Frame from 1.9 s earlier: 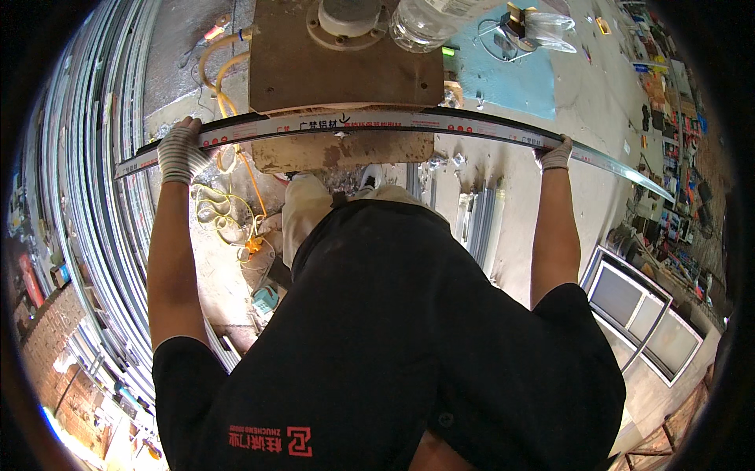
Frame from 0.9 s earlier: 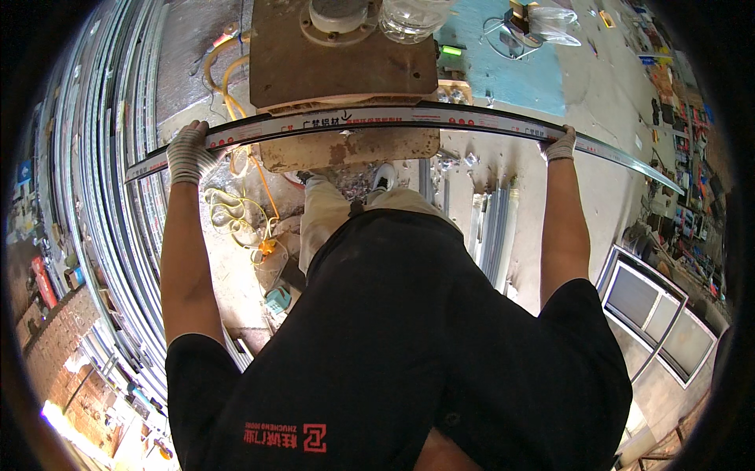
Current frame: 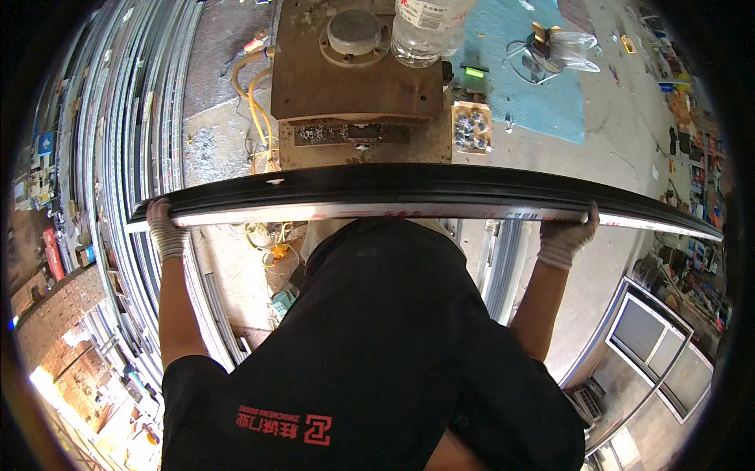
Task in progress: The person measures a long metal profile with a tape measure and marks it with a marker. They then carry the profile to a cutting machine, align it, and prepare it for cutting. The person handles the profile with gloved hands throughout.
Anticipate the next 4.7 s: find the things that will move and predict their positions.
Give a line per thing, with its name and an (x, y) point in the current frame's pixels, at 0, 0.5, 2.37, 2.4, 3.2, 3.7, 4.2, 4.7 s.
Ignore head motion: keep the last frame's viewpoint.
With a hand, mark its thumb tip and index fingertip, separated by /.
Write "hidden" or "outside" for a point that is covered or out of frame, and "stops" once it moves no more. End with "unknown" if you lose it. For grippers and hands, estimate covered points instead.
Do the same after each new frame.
long black metal profile with printed white film: (472, 192) (408, 227) (374, 148) (374, 147) (375, 137) stops
left hand: (186, 213)/(169, 204) (142, 220)/(142, 216) (242, 145)/(254, 146) (241, 142)/(254, 143) (252, 130)/(264, 133) stops
right hand: (592, 205)/(582, 187) (654, 264)/(649, 235) (501, 145)/(486, 139) (499, 143)/(483, 138) (502, 133)/(488, 129) stops

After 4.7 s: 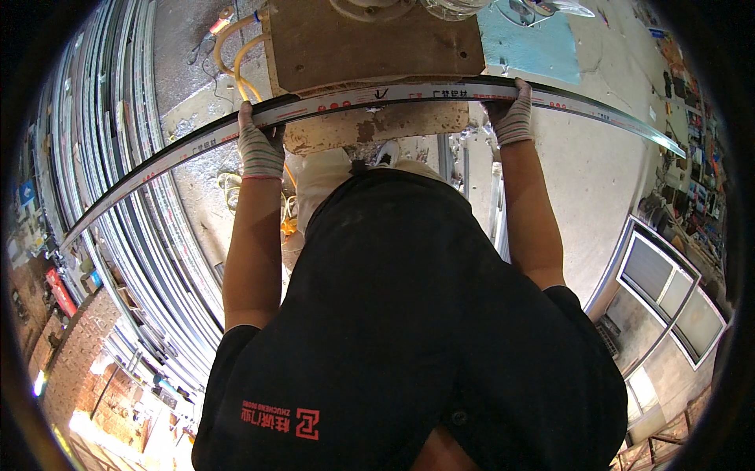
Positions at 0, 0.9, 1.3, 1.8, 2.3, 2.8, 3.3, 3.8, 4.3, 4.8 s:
left hand: (242, 104)/(257, 106) (244, 99)/(258, 103) (243, 101)/(258, 103) (245, 101)/(260, 104) (244, 101)/(260, 106) (246, 99)/(261, 104) (248, 99)/(263, 106) (248, 100)/(262, 106) (249, 99)/(263, 106) (267, 85)/(274, 103)

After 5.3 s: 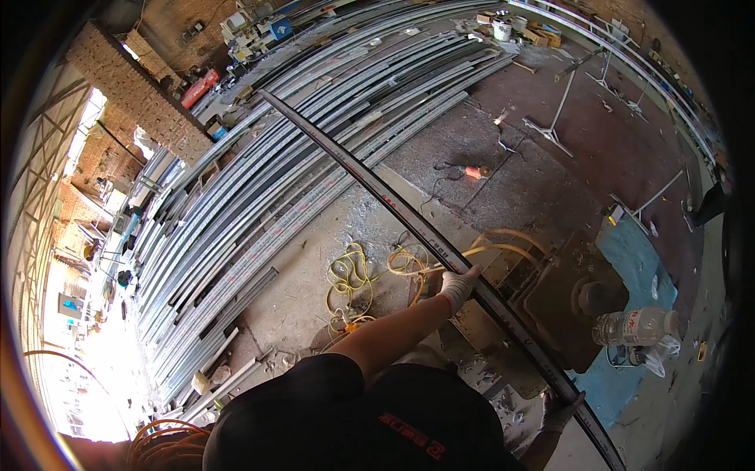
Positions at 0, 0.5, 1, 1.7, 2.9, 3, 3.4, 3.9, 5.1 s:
long black metal profile with printed white film: (521, 336) (522, 335) (523, 333) (482, 356) (503, 365) (504, 366) (503, 367) (499, 365) (466, 365)
left hand: (481, 267)/(461, 278) (480, 265)/(462, 277) (482, 265)/(462, 273) (450, 308)/(444, 306) (476, 327)/(473, 322) (475, 325)/(476, 322) (482, 335)/(467, 327) (450, 301)/(464, 306) (351, 238)/(357, 243)
right hand: (585, 391)/(568, 381) (585, 391)/(570, 379) (585, 388)/(571, 378) (550, 424)/(546, 416) (575, 379)/(569, 373) (576, 378)/(570, 372) (579, 383)/(574, 376) (525, 403)/(519, 394) (556, 458)/(569, 453)

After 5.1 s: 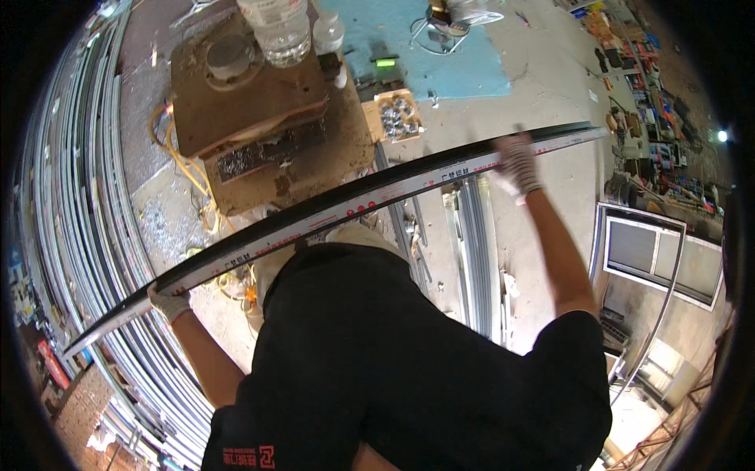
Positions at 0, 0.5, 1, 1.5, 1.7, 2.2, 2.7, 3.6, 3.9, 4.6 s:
long black metal profile with printed white film: (295, 224) (254, 249) (172, 278) (154, 248) (153, 238) (153, 220) (149, 225) stops
left hand: (153, 283)/(160, 276) (149, 292)/(156, 283) (134, 294)/(141, 282) (125, 263)/(132, 258) (125, 249)/(130, 243) (119, 232)/(124, 227) stops
right hand: (489, 166)/(495, 150) (556, 139)/(558, 124) (435, 165)/(435, 138) (415, 144)/(419, 124) (414, 144)/(420, 122) (405, 139)/(419, 116) (405, 133)/(414, 109) (403, 137)/(413, 114) (399, 140)/(411, 112) (397, 143)/(410, 113)

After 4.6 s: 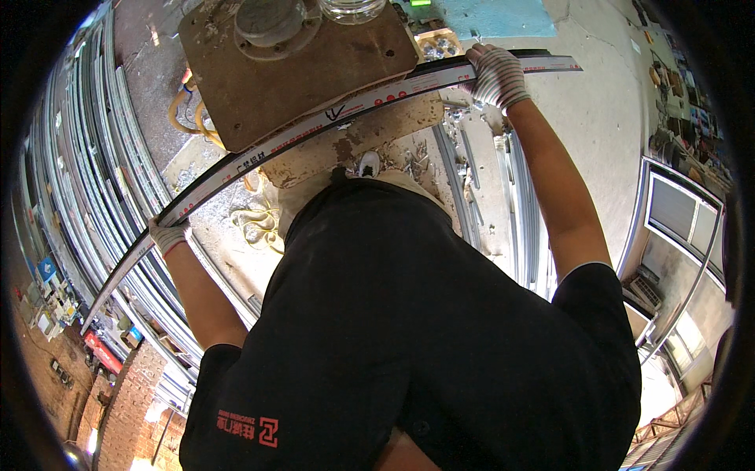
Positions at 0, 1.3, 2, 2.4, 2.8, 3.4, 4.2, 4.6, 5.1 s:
long black metal profile with printed white film: (189, 200) (188, 200) (187, 201) (191, 197) (190, 198) (193, 198) (253, 222) (365, 245) (470, 119)
left hand: (157, 215)/(162, 206) (146, 217)/(156, 210) (156, 212)/(162, 207) (160, 210)/(164, 213) (161, 208)/(163, 215) (166, 205)/(172, 200) (178, 246)/(189, 233) (151, 371)/(140, 327) outside/(183, 154)
right hand: (457, 83)/(467, 52) (460, 78)/(469, 53) (459, 77)/(470, 53) (464, 79)/(472, 55) (463, 78)/(471, 53) (463, 84)/(476, 64) (528, 145)/(537, 131) (573, 158)/(580, 148) (577, 135)/(590, 125)

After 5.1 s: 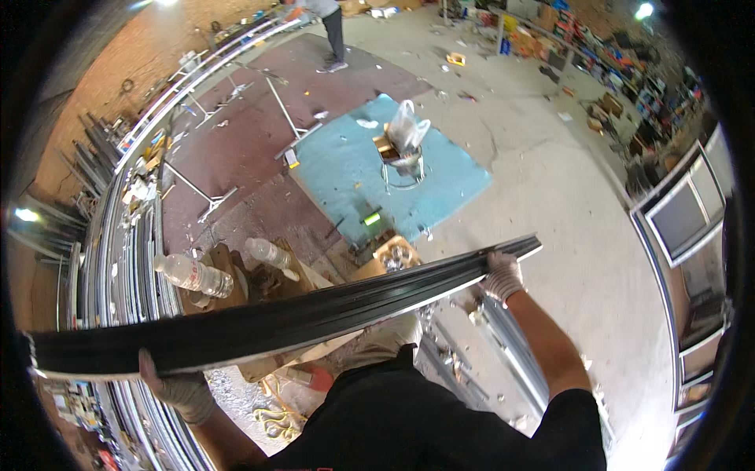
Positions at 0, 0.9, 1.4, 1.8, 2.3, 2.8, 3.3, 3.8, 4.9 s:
long black metal profile with printed white film: (248, 330) (410, 85) (467, 39) (454, 12) outside outside outside outside outside
left hand: (142, 359)/(152, 329) (361, 42)/(355, 46) (434, 2)/outside outside outside outside outside outside outside
right hand: (482, 280)/(492, 261) (514, 135)/(514, 128) (521, 91)/(520, 87) (491, 63)/(490, 60) (472, 44)/(473, 39) (462, 36)/(460, 32) (445, 26)/(445, 24) (432, 20)/(432, 20) (412, 8)/(409, 8)

